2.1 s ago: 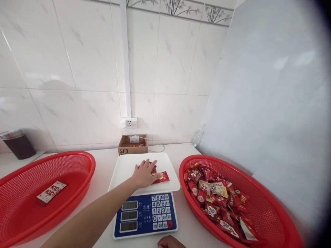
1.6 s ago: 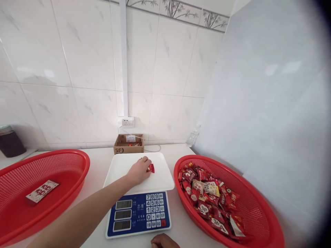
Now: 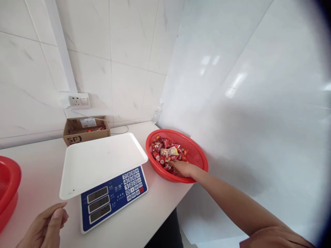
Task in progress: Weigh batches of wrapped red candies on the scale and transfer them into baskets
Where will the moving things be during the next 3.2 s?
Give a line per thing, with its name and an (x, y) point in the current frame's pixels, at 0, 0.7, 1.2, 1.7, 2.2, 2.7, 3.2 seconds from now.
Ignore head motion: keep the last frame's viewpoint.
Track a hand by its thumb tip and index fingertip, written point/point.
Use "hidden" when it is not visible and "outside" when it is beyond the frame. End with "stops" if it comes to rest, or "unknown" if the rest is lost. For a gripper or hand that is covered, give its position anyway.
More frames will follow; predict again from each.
handful of red wrapped candies: hidden (176, 150) (135, 143) (114, 154) (116, 156) (109, 160) (107, 161)
right hand: (175, 176)/(166, 163) (176, 150)/(174, 144) (133, 148)/(133, 139) (115, 157)/(114, 140) (116, 163)/(117, 146) (107, 165)/(109, 153) (114, 156)/(103, 149)

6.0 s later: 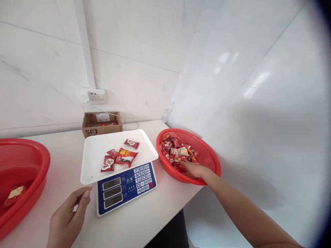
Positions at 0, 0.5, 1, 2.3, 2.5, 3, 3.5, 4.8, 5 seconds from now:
small red and gold candy: hidden (181, 167) (158, 146) (125, 152) stops
dark red and white candy: hidden hidden hidden (141, 228) (141, 226) (125, 221) (103, 177) (117, 147) (117, 147)
right hand: (179, 170)/(176, 166) (179, 164)/(178, 173) (156, 148)/(153, 145) (129, 213)/(127, 215) (131, 208)/(128, 212) (130, 220)/(126, 220) (125, 234)/(120, 226) (128, 227)/(121, 226) (128, 227)/(121, 225)

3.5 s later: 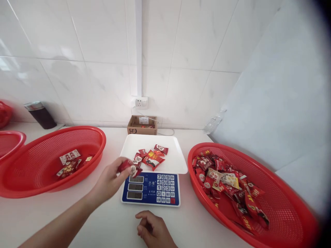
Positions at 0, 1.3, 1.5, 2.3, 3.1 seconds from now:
dark red and white candy: (129, 169) (148, 147) stops
left hand: (132, 169)/(133, 167) (115, 179)/(117, 178) (121, 179)/(123, 177) (111, 170)/(113, 162) (47, 153)/(32, 140)

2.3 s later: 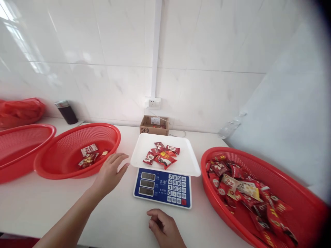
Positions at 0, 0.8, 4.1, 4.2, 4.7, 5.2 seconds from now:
red basket with price card: (79, 150) (79, 150) hidden hidden (54, 137) (54, 137)
left hand: (126, 163)/(127, 157) (73, 143)/(62, 131) unknown

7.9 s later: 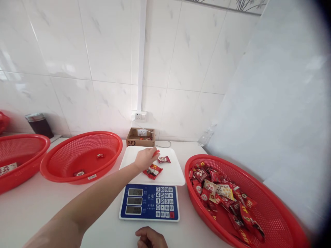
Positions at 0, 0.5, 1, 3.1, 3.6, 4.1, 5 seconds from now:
handful of red wrapped candies: (154, 169) (154, 169) (163, 165) hidden hidden (89, 163) (89, 163)
pair of red candy packets: hidden hidden hidden hidden (235, 202) (182, 163) (152, 160)
left hand: (158, 154)/(155, 154) (123, 147)/(123, 146) (168, 171)/(163, 162) unknown

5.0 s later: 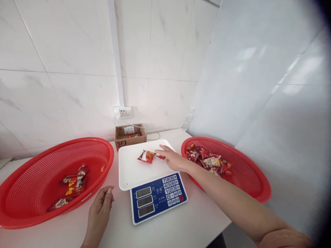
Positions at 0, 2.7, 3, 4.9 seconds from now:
red and white candy packet: hidden (215, 154) (198, 151) (159, 165)
right hand: (164, 160)/(154, 151) (218, 162)/(214, 154) (201, 155)/(198, 145) (214, 166)/(213, 165)

